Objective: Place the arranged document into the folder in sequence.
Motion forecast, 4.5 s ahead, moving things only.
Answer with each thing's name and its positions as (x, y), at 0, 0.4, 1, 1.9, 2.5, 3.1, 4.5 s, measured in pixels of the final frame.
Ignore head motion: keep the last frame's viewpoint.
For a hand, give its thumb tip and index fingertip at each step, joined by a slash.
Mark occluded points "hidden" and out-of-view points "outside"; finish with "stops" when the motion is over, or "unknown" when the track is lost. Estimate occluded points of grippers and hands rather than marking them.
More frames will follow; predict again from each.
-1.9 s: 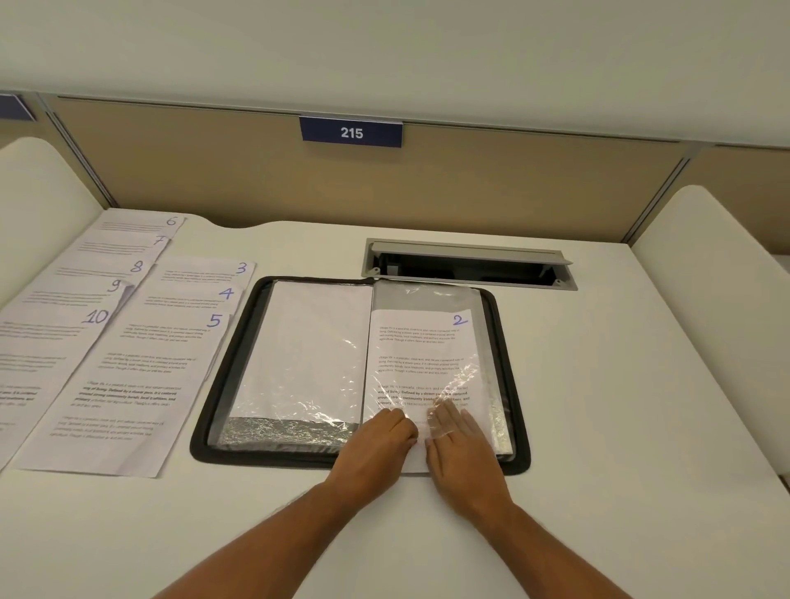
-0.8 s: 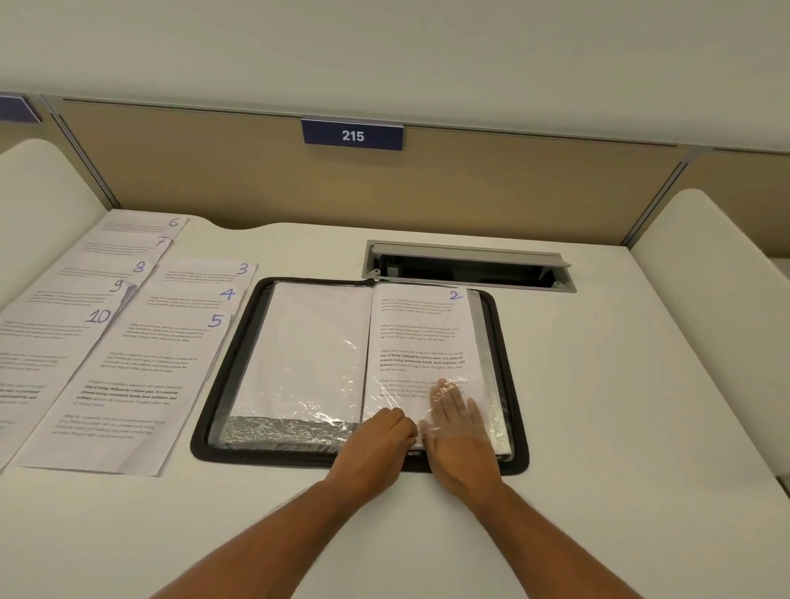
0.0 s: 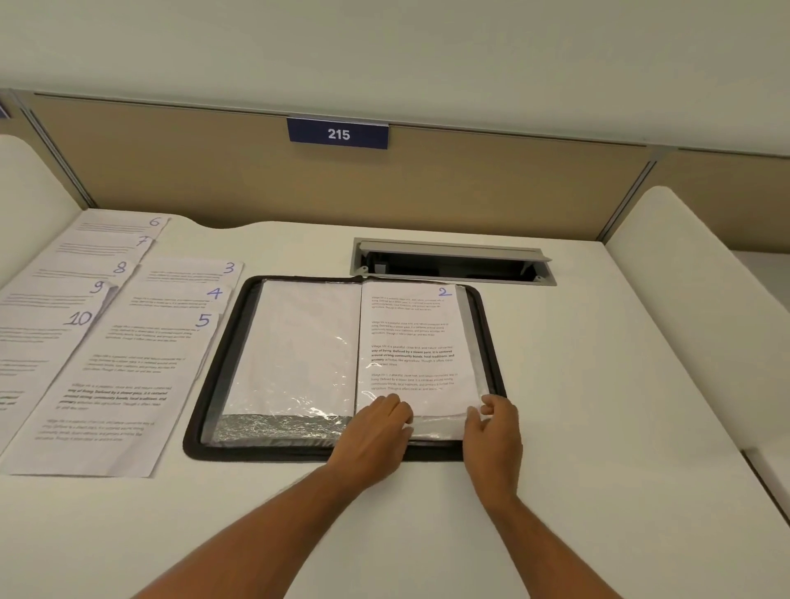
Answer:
printed sheet numbered 2: (415, 346) (417, 344) (336, 304) (317, 346) (324, 355) (322, 376) (322, 376)
printed sheet numbered 3: (185, 274) (185, 274) (185, 274) (185, 274) (185, 274) (195, 275) (157, 206)
clear plastic sleeve: (417, 358) (420, 357) (332, 314) (312, 360) (316, 367) (313, 385) (313, 385)
left hand: (409, 430)/(407, 423) (405, 413)/(398, 418) (281, 337)/(302, 358) (237, 389)/(227, 381) (177, 310)/(176, 301) (161, 266)/(163, 249) (102, 155)/(104, 152)
right hand: (474, 410)/(483, 397) (468, 391)/(477, 393) (289, 378)/(286, 365) (273, 406)/(283, 388) (241, 303)/(253, 292) (230, 266)/(240, 257) (213, 172)/(213, 179)

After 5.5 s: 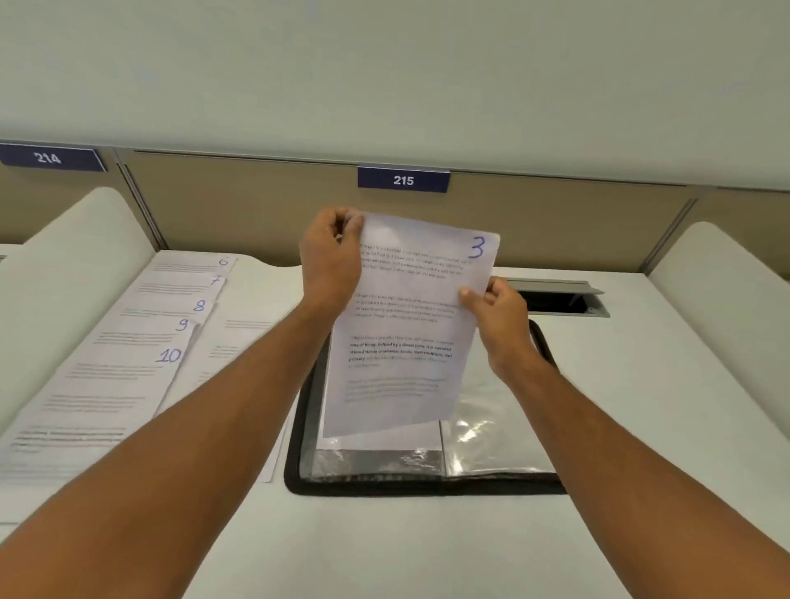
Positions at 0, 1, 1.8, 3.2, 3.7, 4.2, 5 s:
printed sheet numbered 3: (405, 324) (546, 538) outside (558, 565) (547, 568) (528, 547) (529, 523)
clear plastic sleeve: (496, 414) (496, 414) (512, 387) (512, 387) (519, 386) (527, 390) (529, 387)
left hand: (359, 218)/(363, 227) (457, 427)/(469, 429) (475, 429)/(480, 431) (455, 460)/(468, 454) (447, 457)/(465, 451) (464, 458)/(470, 457) (489, 457)/(489, 450)
right hand: (464, 292)/(467, 287) (560, 451)/(558, 465) (542, 499)/(541, 497) (589, 470)/(587, 464) (527, 486)/(521, 477) (471, 473)/(469, 436) (496, 467)/(503, 425)

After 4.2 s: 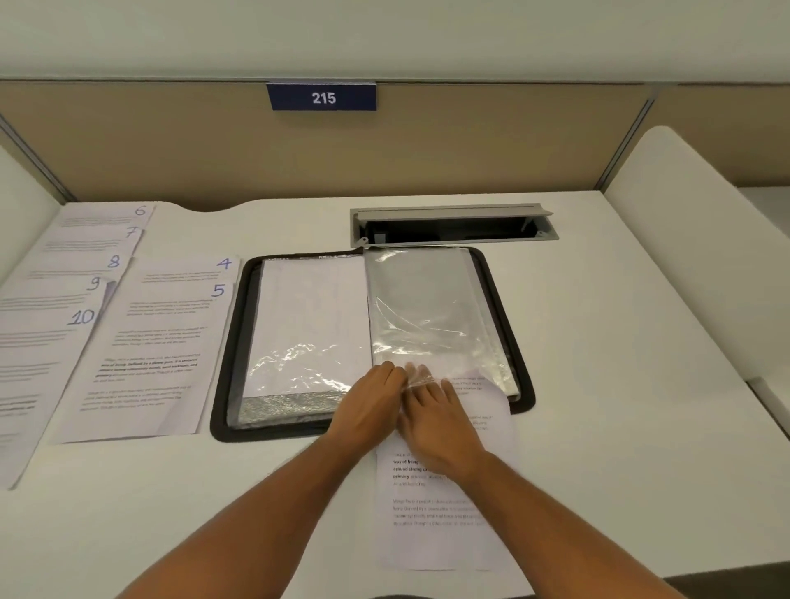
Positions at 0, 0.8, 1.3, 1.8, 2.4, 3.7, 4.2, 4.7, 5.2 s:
printed sheet numbered 3: (447, 469) (451, 448) (444, 430) (439, 406) (436, 393) (432, 346) (432, 342) (426, 316) (424, 309)
left hand: (393, 393)/(399, 391) (418, 390)/(419, 383) (406, 392)/(406, 392) (409, 395)/(409, 394) stops
right hand: (393, 407)/(398, 371) (423, 398)/(433, 357) (438, 402)/(443, 373) (425, 398)/(421, 359) (439, 383)/(446, 360) (426, 378)/(421, 346) (437, 413)/(430, 385) (426, 385)/(419, 351) (431, 378)/(427, 350)

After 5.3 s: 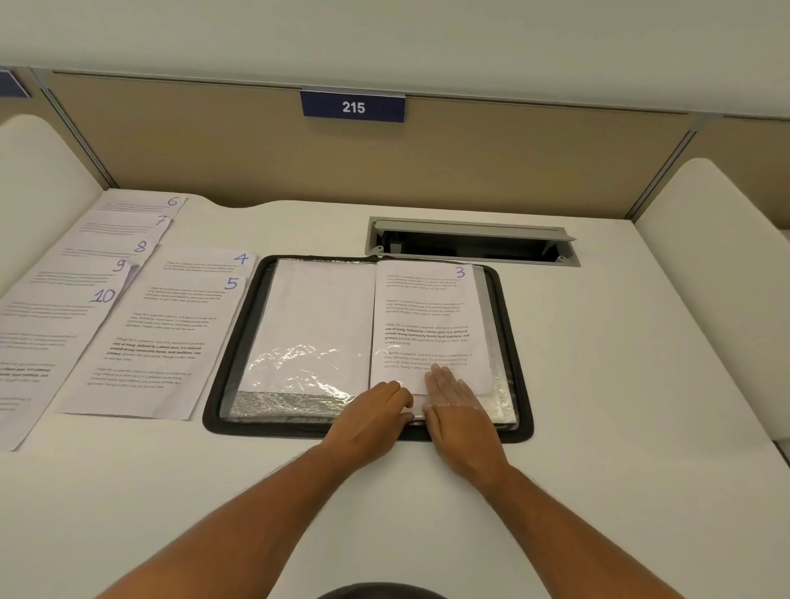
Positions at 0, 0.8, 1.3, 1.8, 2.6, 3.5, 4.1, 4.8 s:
printed sheet numbered 3: (430, 325) (429, 327) (422, 320) (324, 285) (314, 324) (310, 330) stops
printed sheet numbered 4: (200, 267) (200, 267) (200, 267) (200, 267) (200, 267) (208, 267) (216, 268) (191, 218)
clear plastic sleeve: (437, 338) (433, 339) (423, 336) (321, 298) (311, 337) (307, 343) stops
left hand: (407, 413)/(406, 406) (399, 404)/(399, 405) (380, 369)/(378, 381) (275, 316)/(307, 344) (250, 361)/(245, 351) (165, 258)/(165, 244) (164, 255)/(175, 238) (126, 209)/(134, 199)
right hand: (429, 402)/(430, 375) (488, 396)/(487, 371) (466, 351)/(467, 346) (291, 334)/(297, 317) (266, 375)/(273, 356) (250, 267)/(253, 262) (251, 258)/(250, 254) (228, 215)/(230, 218)

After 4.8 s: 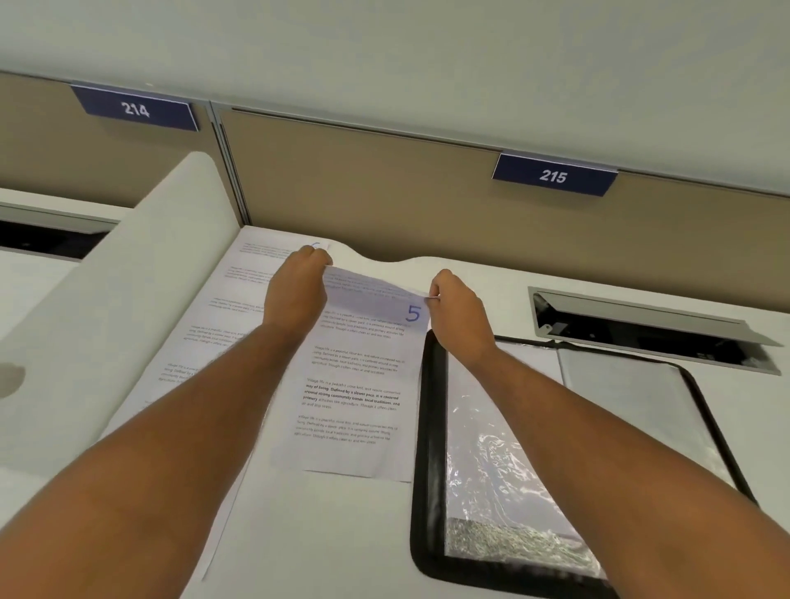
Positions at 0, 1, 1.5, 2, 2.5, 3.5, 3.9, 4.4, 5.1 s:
printed sheet numbered 4: (377, 289) (527, 280) (639, 379) (696, 518) outside outside outside outside outside
left hand: (317, 277)/(326, 266) (480, 204)/(481, 191) (630, 276)/(634, 269) (608, 387)/(625, 386) (594, 544)/(625, 563) (656, 536)/(661, 543) (688, 590)/(666, 543) (624, 546)/(636, 542) (654, 549)/(650, 548)
right hand: (433, 295)/(438, 301) (644, 270)/(632, 267) outside outside/(779, 429) (781, 550)/(771, 556) outside outside outside (661, 594)/(659, 534)

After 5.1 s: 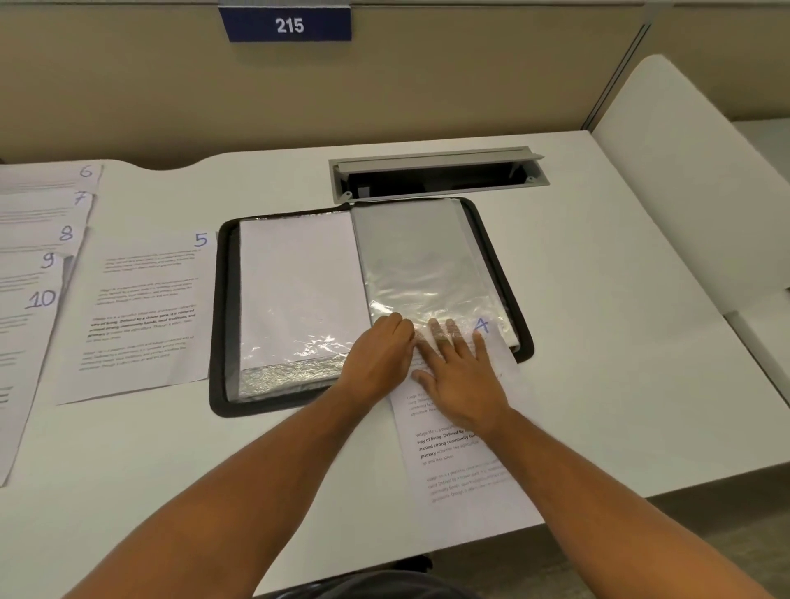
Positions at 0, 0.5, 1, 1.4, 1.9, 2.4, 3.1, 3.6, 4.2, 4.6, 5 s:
printed sheet numbered 4: (459, 430) (449, 424) (446, 419) (455, 412) (454, 411) (452, 387) (446, 369) (439, 335) (436, 322) (426, 292) (428, 291)
left hand: (410, 340)/(406, 340) (407, 344)/(408, 347) (419, 348)/(420, 345) (417, 349)/(418, 345) (428, 341)/(431, 332) (433, 347)/(436, 344) (419, 350)/(423, 346) (411, 353)/(418, 353) stops
right hand: (414, 368)/(419, 329) (399, 368)/(407, 326) (420, 366)/(423, 332) (421, 372)/(413, 333) (442, 364)/(448, 333) (429, 348)/(438, 309) (440, 374)/(436, 337) (429, 344)/(426, 307) (437, 362)/(434, 329) (424, 333)/(426, 297) (443, 354)/(437, 326)

